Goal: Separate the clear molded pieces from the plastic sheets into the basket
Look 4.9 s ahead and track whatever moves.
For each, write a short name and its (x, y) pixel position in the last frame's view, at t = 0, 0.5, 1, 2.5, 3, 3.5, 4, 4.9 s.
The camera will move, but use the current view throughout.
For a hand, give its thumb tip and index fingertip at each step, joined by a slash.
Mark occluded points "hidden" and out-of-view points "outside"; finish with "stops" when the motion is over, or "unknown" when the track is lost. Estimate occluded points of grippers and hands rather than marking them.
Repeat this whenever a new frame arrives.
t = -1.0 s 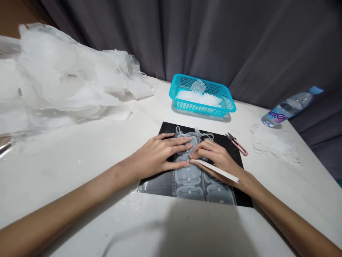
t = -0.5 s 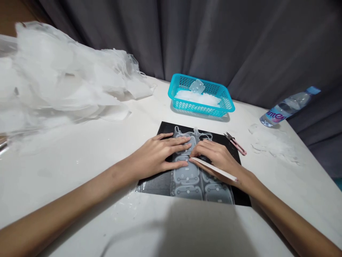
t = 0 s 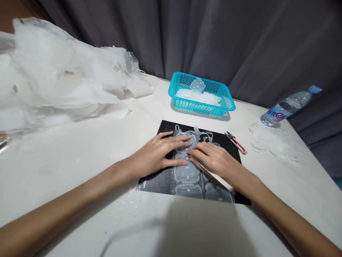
white craft knife: (214, 176) (221, 172) (233, 140) (217, 161) (233, 165) (206, 166) (206, 161) (217, 153)
translucent molded plastic sheet: (200, 180) (200, 179) (201, 172) (201, 174) (202, 174) (201, 173) (200, 176) (214, 174)
clear molded plastic piece: (183, 145) (184, 143) (187, 134) (177, 138) (182, 144) (182, 138) (180, 140) (176, 143)
left hand: (188, 165)/(193, 144) (188, 164)/(192, 133) (192, 151)/(193, 127) (186, 128)/(177, 131) (191, 147)/(183, 136) (192, 143)/(181, 136) (192, 141)/(177, 142) (189, 146)/(184, 145)
right hand: (192, 159)/(191, 157) (196, 147)/(190, 146) (206, 134)/(199, 134) (202, 138)/(199, 143) (208, 136)/(203, 136) (193, 150)/(197, 149) (195, 149)/(192, 147) (204, 145)/(197, 144)

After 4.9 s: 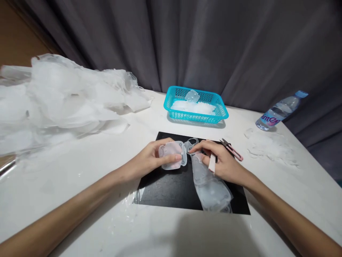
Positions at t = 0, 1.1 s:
white craft knife: (212, 163) (207, 170)
clear molded plastic piece: (172, 155) (178, 160)
left hand: (184, 157)/(181, 156) (188, 163)/(188, 162)
right hand: (199, 154)/(192, 154) (196, 156)/(197, 159)

